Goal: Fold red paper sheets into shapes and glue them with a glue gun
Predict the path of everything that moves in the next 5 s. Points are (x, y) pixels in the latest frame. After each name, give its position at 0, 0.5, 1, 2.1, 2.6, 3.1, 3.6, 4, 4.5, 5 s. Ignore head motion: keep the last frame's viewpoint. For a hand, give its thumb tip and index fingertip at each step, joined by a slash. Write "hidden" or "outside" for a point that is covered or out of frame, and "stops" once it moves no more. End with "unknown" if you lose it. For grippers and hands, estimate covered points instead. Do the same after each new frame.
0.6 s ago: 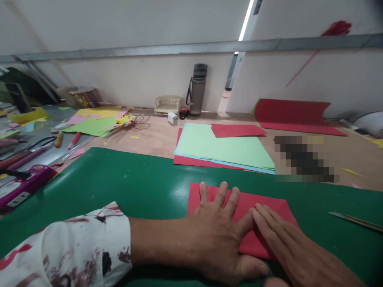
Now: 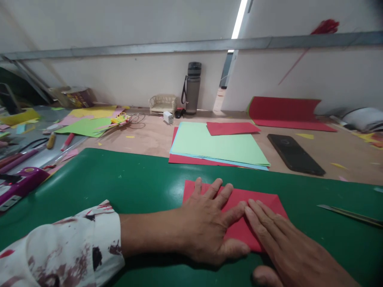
folded red paper sheet: (236, 214) (232, 217) (237, 221) (243, 227) (238, 220) (236, 178) (240, 198) (236, 191) (257, 226) (260, 234)
left hand: (257, 255)/(249, 203) (249, 285)/(269, 240) outside/(269, 263) (179, 286)/(205, 249) (194, 258)/(203, 227) (232, 169)/(239, 173) (237, 185)/(242, 184) (228, 179)/(235, 181) (253, 207)/(258, 207) (258, 218)/(263, 220)
right hand: (248, 261)/(247, 213) (259, 286)/(247, 219) outside/(254, 242) outside/(306, 268) (335, 273)/(314, 265) (370, 169)/(303, 162) (263, 202)/(275, 214) (262, 209)/(270, 217) (289, 183)/(290, 198) (298, 178)/(292, 188)

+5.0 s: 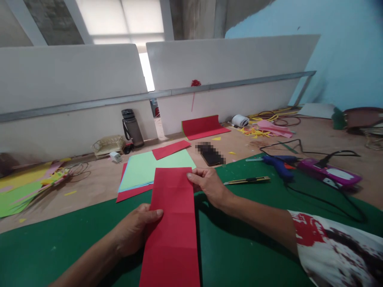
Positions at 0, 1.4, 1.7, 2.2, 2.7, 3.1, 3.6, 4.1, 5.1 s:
folded red paper sheet: (173, 223) (151, 218) (152, 218) (153, 218) (156, 216) (158, 212) stops
left hand: (168, 212)/(178, 211) outside/(164, 242) (156, 273)/(164, 243) (155, 275)/(164, 243) (153, 274)/(165, 246) (149, 253)/(164, 242) (172, 223)/(161, 234) (175, 229)/(156, 237) (149, 242)/(124, 257)
right hand: (185, 174)/(189, 181) (169, 233)/(175, 236) (165, 240)/(174, 238) (177, 234)/(185, 230) (204, 218)/(213, 214) (189, 224)/(188, 229) (176, 221)/(191, 223) (178, 220)/(191, 221) (180, 218)/(194, 216)

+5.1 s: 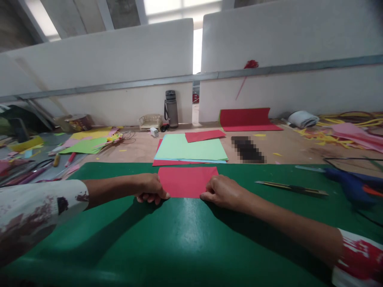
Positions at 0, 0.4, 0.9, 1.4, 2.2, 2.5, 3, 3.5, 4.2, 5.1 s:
left hand: (176, 202)/(158, 203) (162, 200)/(144, 203) (176, 194)/(178, 186) (182, 197)/(183, 197) (186, 193)/(185, 201) (191, 192)/(188, 198) (192, 191)/(188, 198) (194, 190)/(187, 195) (194, 189)/(186, 195) (192, 195)/(202, 199)
right hand: (204, 195)/(219, 198) (204, 195)/(219, 196) (214, 197)/(215, 199) (217, 197)/(216, 204) (204, 193)/(207, 202) (217, 196)/(222, 201) (218, 192)/(224, 201) (218, 192)/(227, 199) (221, 191)/(231, 196) (222, 192)/(231, 194)

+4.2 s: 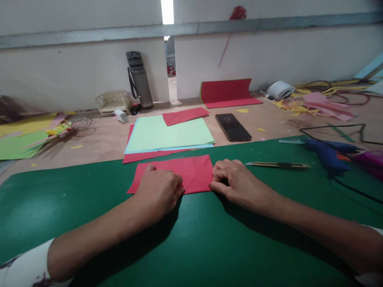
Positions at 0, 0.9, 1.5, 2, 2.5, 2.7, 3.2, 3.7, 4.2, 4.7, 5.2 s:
folded red paper sheet: (174, 175) (173, 180) (172, 179) (170, 179) (172, 180) (173, 180) (184, 180) stops
left hand: (180, 186)/(172, 196) (179, 196)/(191, 196) (176, 199)/(190, 196) (175, 198)/(187, 200) (174, 200)/(186, 200) (172, 198)/(186, 200) (185, 196)/(197, 199) (162, 197)/(160, 206) (155, 192)/(147, 202) (155, 192)/(148, 201) (154, 192)/(155, 192)
right hand: (212, 182)/(225, 188) (213, 183)/(224, 186) (216, 181)/(216, 186) (197, 193)/(215, 192) (205, 190)/(220, 189) (219, 188)/(231, 189) (205, 186)/(204, 190) (193, 195)/(201, 196) (187, 191)/(200, 192) (188, 189)/(203, 192) (184, 194)/(202, 190)

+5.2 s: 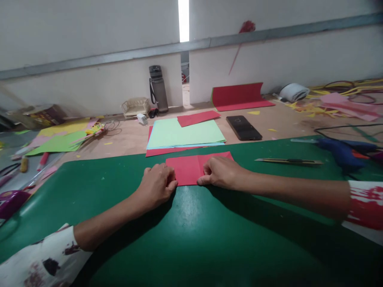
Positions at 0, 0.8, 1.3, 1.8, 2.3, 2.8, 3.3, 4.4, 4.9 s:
folded red paper sheet: (199, 169) (199, 169) (199, 170) (194, 169) (189, 170) (189, 170) (190, 168) (186, 169) (182, 169)
left hand: (173, 180)/(173, 181) (154, 191)/(171, 185) (184, 184)/(188, 183) (182, 184)/(180, 187) (190, 183)/(181, 189) (191, 186)/(176, 187) (175, 185)/(158, 187) (194, 223)/(197, 184) (204, 216)/(197, 182)
right hand: (199, 183)/(215, 179) (202, 181)/(213, 181) (203, 179)/(210, 180) (202, 183)/(206, 184) (195, 181)/(197, 181) (195, 181)/(199, 182) (195, 180)/(200, 181) (201, 182)/(203, 183) (202, 176)/(207, 178)

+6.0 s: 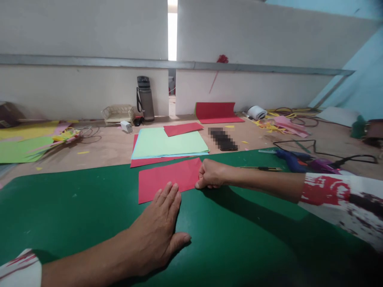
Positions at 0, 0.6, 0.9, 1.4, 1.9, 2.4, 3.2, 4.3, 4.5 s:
folded red paper sheet: (171, 179) (174, 179) (175, 177) (176, 178) (171, 179) (178, 183) (172, 181) stops
left hand: (192, 237)/(183, 196) (190, 238)/(183, 197) (182, 215)/(183, 191) (176, 202)/(180, 198) (182, 193)/(180, 194) (182, 210)/(180, 203) (186, 233)/(186, 216) (191, 248)/(189, 209) (191, 249)/(188, 209)
right hand: (196, 188)/(205, 184) (214, 181)/(222, 180) (209, 177)/(214, 182) (208, 191)/(207, 195) (203, 200)/(203, 202) (203, 207)/(199, 210) (191, 197)/(198, 207) (191, 191)/(198, 199) (191, 190)/(198, 198)

